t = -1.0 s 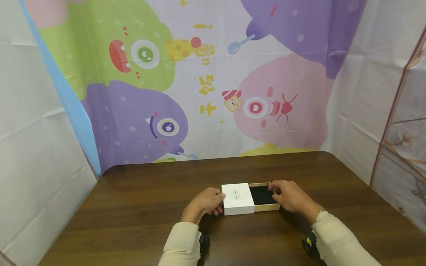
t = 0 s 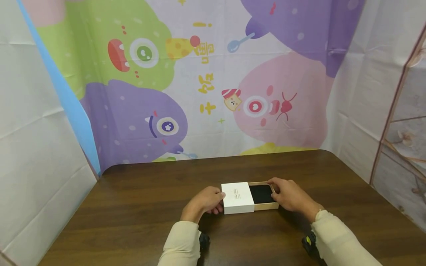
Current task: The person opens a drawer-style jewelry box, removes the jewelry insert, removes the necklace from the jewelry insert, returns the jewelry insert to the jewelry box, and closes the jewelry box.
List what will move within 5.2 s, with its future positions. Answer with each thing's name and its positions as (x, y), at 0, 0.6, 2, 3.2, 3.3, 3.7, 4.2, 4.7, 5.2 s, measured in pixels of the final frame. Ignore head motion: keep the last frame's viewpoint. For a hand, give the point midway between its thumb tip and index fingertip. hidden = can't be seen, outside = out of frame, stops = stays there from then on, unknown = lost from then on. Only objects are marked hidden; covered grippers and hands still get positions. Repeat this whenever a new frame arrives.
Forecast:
left hand: (222, 196) (222, 196) (222, 186) stops

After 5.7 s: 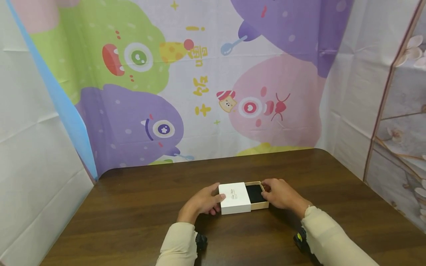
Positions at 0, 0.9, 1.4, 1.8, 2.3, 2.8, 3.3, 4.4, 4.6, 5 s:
right hand: (257, 186) (256, 187) (255, 188) (254, 188) (253, 188) (252, 188) (250, 189) stops

